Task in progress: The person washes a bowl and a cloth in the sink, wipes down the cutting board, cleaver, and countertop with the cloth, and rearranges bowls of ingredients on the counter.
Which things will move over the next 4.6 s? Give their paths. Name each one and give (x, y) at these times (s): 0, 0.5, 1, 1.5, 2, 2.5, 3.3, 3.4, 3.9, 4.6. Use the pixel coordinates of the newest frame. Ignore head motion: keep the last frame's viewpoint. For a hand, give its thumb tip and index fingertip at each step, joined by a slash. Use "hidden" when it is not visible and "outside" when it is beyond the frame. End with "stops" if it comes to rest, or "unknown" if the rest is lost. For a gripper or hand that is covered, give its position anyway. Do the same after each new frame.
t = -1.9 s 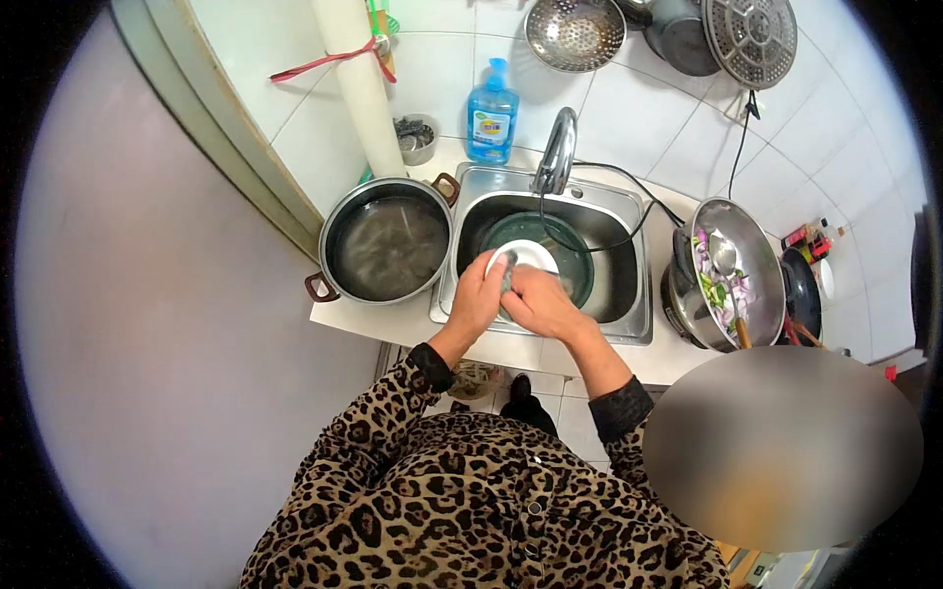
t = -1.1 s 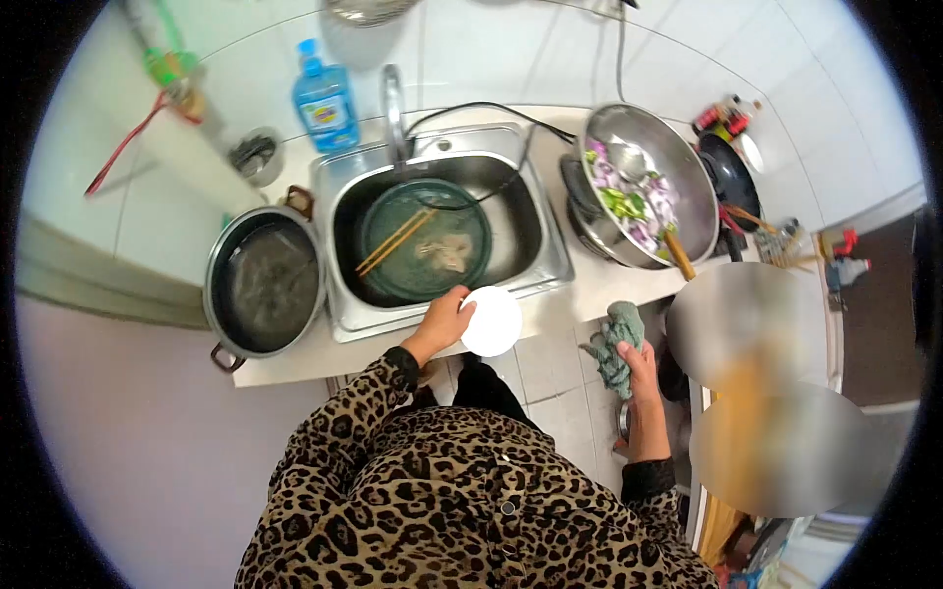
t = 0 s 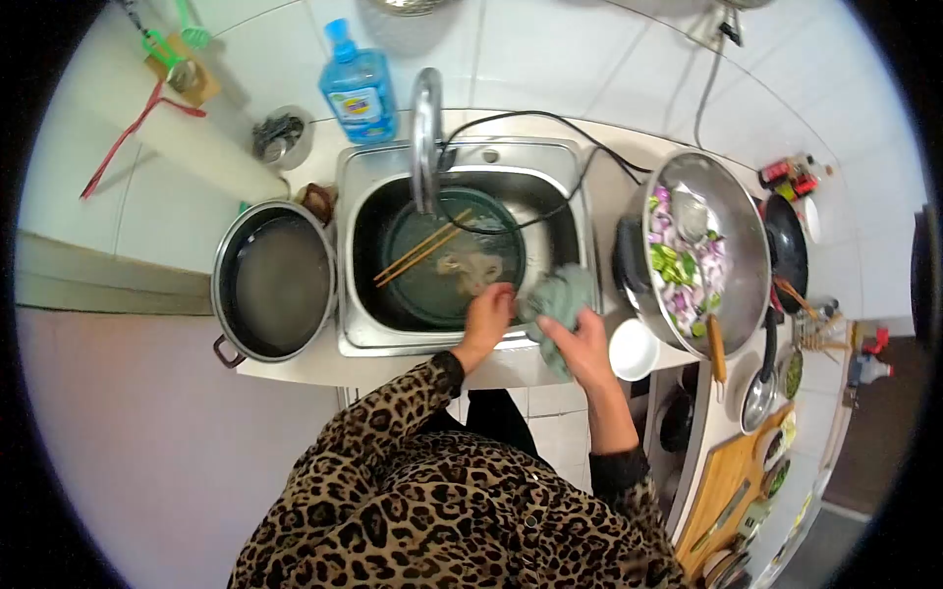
gray-green cloth: (558, 309) (442, 270) (451, 272) (442, 281) (461, 282) (475, 261) (462, 234) (455, 237) (449, 308) (481, 259)
left hand: (508, 295)/(510, 287) (386, 303)/(391, 295) (449, 260)/(454, 253) (407, 278)/(401, 274) (444, 259)/(452, 264) (458, 233)/(475, 239) (468, 280)/(466, 231) (457, 273)/(463, 237) (473, 295)/(479, 299) (471, 281)/(479, 243)
right hand: (541, 322)/(545, 301) (446, 287)/(448, 278) (439, 274)/(449, 277) (451, 279)/(455, 273) (460, 263)/(466, 266) (490, 222)/(487, 216) (466, 219)/(467, 207) (463, 219)/(473, 202) (481, 299)/(458, 261) (487, 273)/(489, 257)

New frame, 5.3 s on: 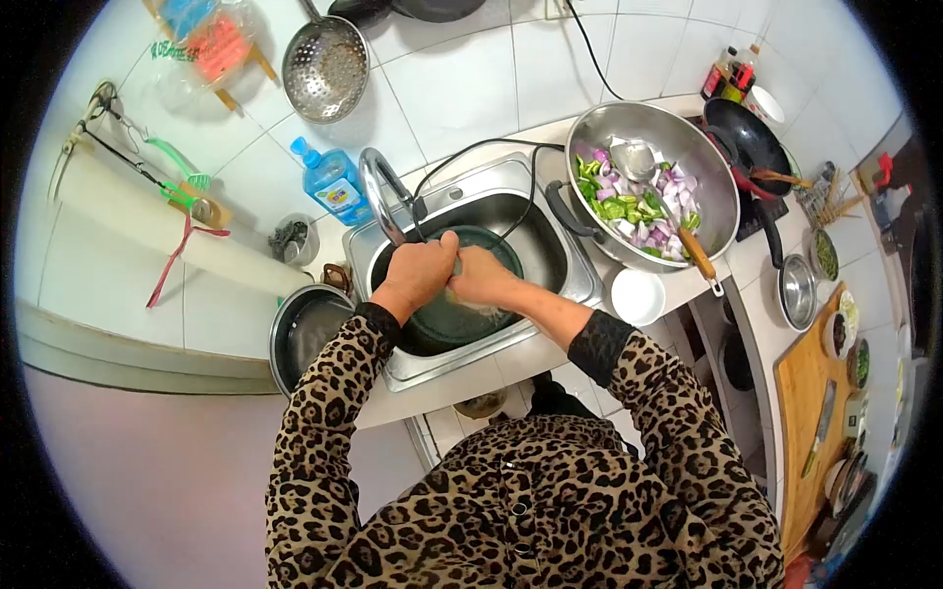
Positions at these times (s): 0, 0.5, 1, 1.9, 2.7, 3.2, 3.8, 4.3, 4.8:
small white bowl: (638, 296) (638, 296) (638, 296) (632, 302) (455, 310) (523, 348) (670, 408) (818, 434) (851, 399)
gray-green cloth: (455, 267) (440, 266) (466, 309) (719, 450) (653, 387) (515, 342) (732, 434) (813, 430) (838, 414)
left hand: (444, 259)/(440, 249) (439, 283)/(426, 255) (440, 273)/(446, 273) (615, 311)/(608, 298) (431, 315)/(421, 297) (479, 339)/(488, 315) (641, 393)/(661, 330) (820, 417)/(833, 359) (845, 381)/(855, 373)
right hand: (454, 280)/(455, 270) (450, 257)/(452, 254) (501, 332)/(480, 297) (738, 460)/(733, 448) (691, 360)/(672, 353) (501, 366)/(506, 360) (733, 440)/(739, 415) (801, 444)/(813, 420) (836, 414)/(842, 398)

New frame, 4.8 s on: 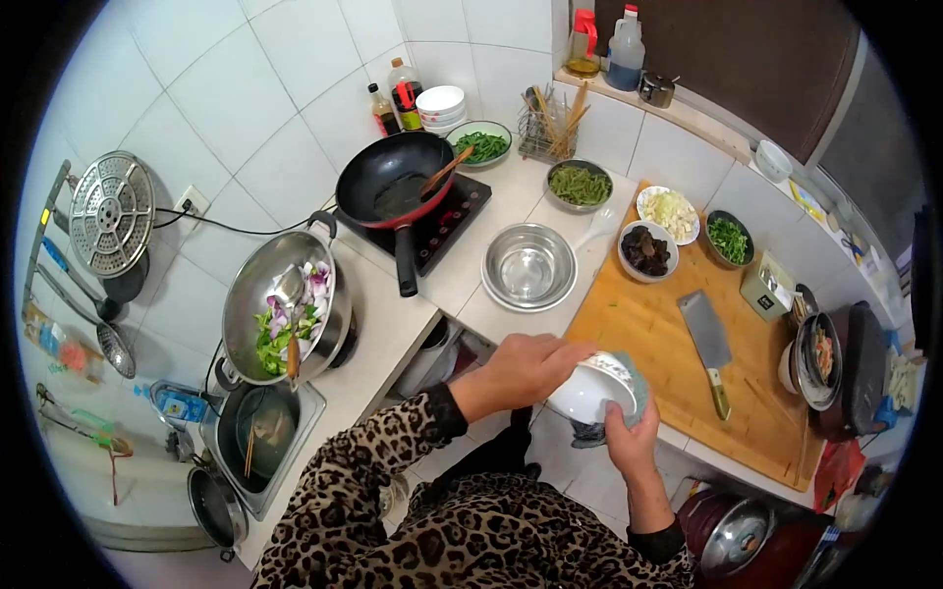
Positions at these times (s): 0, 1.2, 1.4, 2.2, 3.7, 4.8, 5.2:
small white bowl: (594, 389) (749, 281) (754, 280) (735, 124) stops
gray-green cloth: (619, 401) (741, 318) (739, 318) (773, 328) (586, 401) (619, 302) (589, 346)
left hand: (570, 367)/(587, 344) (740, 273)/(735, 281) (746, 267)/(738, 270) (727, 123)/(723, 136) (618, 415)/(600, 374) (569, 422)/(569, 416) (537, 452)/(537, 449)
right hand: (610, 404)/(620, 372) (749, 300)/(751, 285) (753, 292)/(749, 283) (772, 311)/(761, 316) (610, 375)/(591, 373) (605, 311)/(620, 300) (586, 369)/(587, 340)

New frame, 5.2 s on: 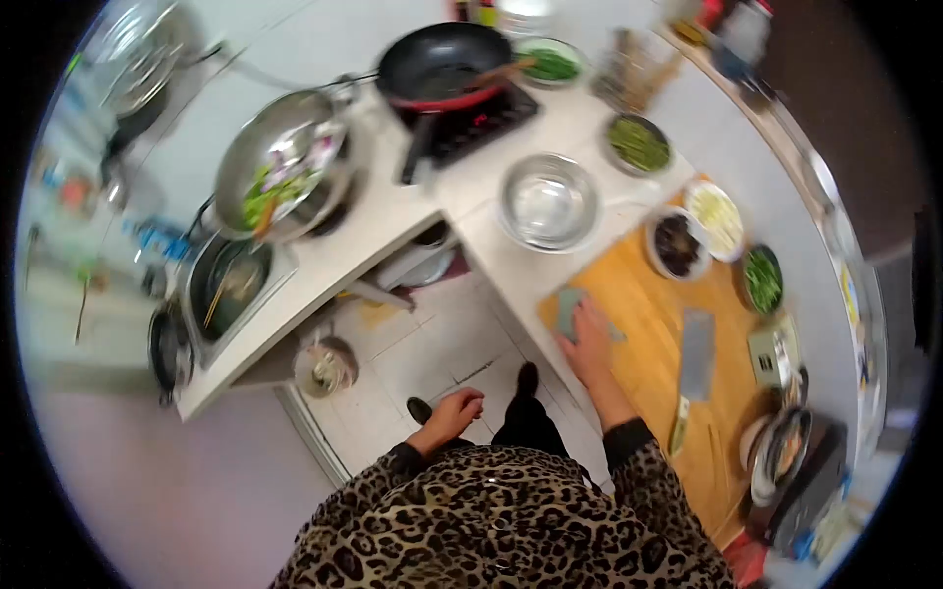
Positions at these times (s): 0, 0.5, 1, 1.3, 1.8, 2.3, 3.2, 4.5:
gray-green cloth: (575, 314) (212, 325) (258, 331) (499, 345) (611, 329) (613, 312) (641, 304) (631, 328)
white plastic rice spoon: (639, 195) (639, 195) (639, 195) (639, 195) (639, 195) (639, 195) (640, 195) (710, 515)
left hand: (476, 398)/(479, 395) (284, 413)/(291, 409) (278, 420)/(285, 418) (299, 371)/(308, 370) (383, 325)/(390, 320) (416, 287)/(423, 287) (451, 257)/(454, 262) (623, 352)/(644, 327)
right hand: (562, 335)/(576, 306) (214, 323)/(212, 308) (264, 320)/(263, 311) (516, 344)/(514, 328) (602, 334)/(628, 317) (601, 320)/(622, 299) (619, 197)/(625, 210) (674, 403)/(671, 399)

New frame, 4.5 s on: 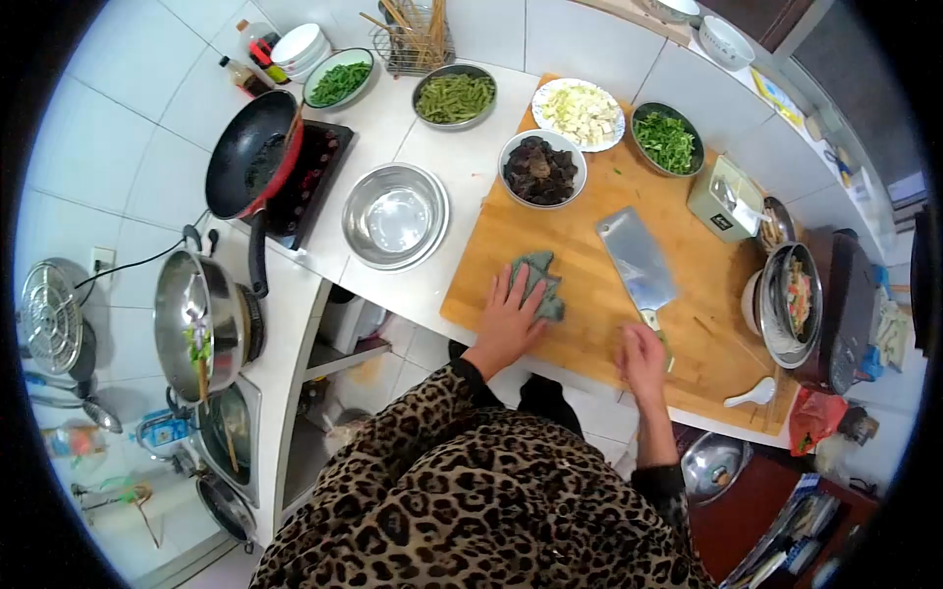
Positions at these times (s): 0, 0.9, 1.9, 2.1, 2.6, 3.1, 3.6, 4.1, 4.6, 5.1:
gray-green cloth: (535, 286) (620, 225) (527, 162) (564, 169) (530, 160) (579, 171) (667, 280) (679, 284) (681, 376) (497, 285)
white bowl of black fungus: (541, 171) (698, 267) (682, 223) stops
cleaver: (638, 265) (638, 265) (638, 265) (638, 265) (634, 266) (681, 353) (715, 443) (709, 458) (715, 436) (665, 348)
left hand: (539, 315)/(542, 281) (606, 236)/(624, 208) (530, 174)/(530, 150) (577, 176)/(582, 152) (554, 181)/(553, 161) (596, 205)/(594, 179) (671, 306)/(684, 282) (680, 308)/(691, 289) (663, 395)/(688, 386) (472, 309)/(489, 282)
right hand: (626, 333)/(622, 329) (705, 309)/(699, 291) (698, 254)/(687, 246) (696, 253)/(683, 250) (656, 335)/(670, 322) (652, 437)/(665, 434) (662, 491)/(669, 492) (659, 501)/(665, 502) (662, 484)/(669, 483) (624, 433)/(632, 429)

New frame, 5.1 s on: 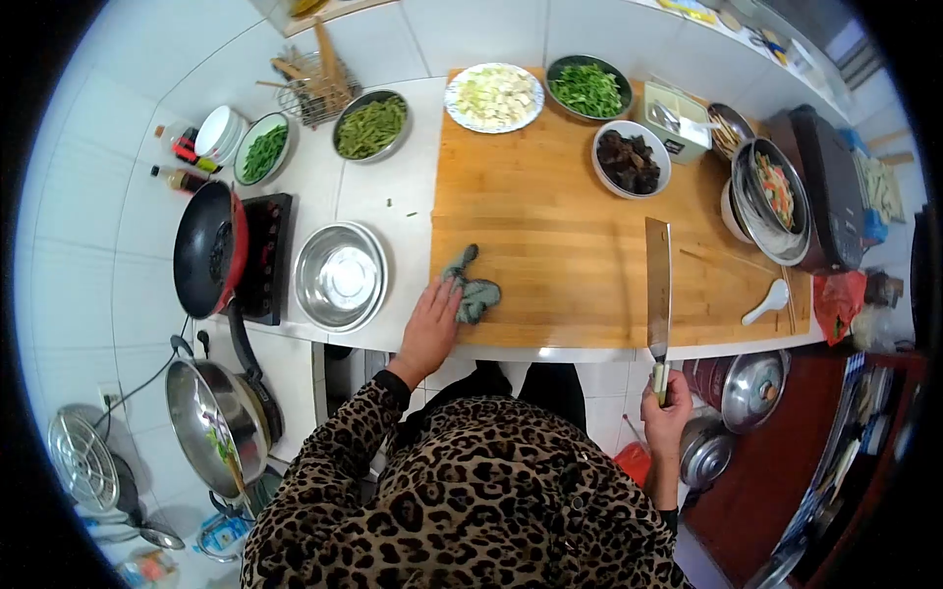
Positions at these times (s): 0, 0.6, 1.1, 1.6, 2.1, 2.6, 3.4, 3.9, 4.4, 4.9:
gray-green cloth: (471, 290) (493, 215) (493, 215) (493, 215) (493, 215) (441, 156) (361, 166) (440, 286) (428, 194) (406, 212)
cleaver: (659, 292) (637, 276) (666, 300) (741, 272) (730, 229) (563, 210) (420, 226) (483, 151) (556, 184) (558, 197)
stack of steel bowls: (340, 277) (340, 277) (334, 259) (545, 272) (635, 271) stops
left hand: (453, 322)/(459, 290) (449, 297)/(439, 279) (335, 300)/(337, 297) (495, 293)/(497, 294) (560, 261)/(541, 229) (452, 171)/(459, 149) (352, 151)/(367, 145) (441, 287)/(452, 280) (423, 207)/(421, 185) (409, 223)/(416, 219)
right hand: (646, 390)/(653, 383) (626, 377)/(632, 373) (639, 397)/(645, 394) (707, 371)/(717, 359) (733, 333)/(733, 328) (594, 318)/(584, 320) (481, 302)/(456, 325) (516, 226)/(498, 241) (585, 278)/(563, 285) (578, 283)/(558, 291)

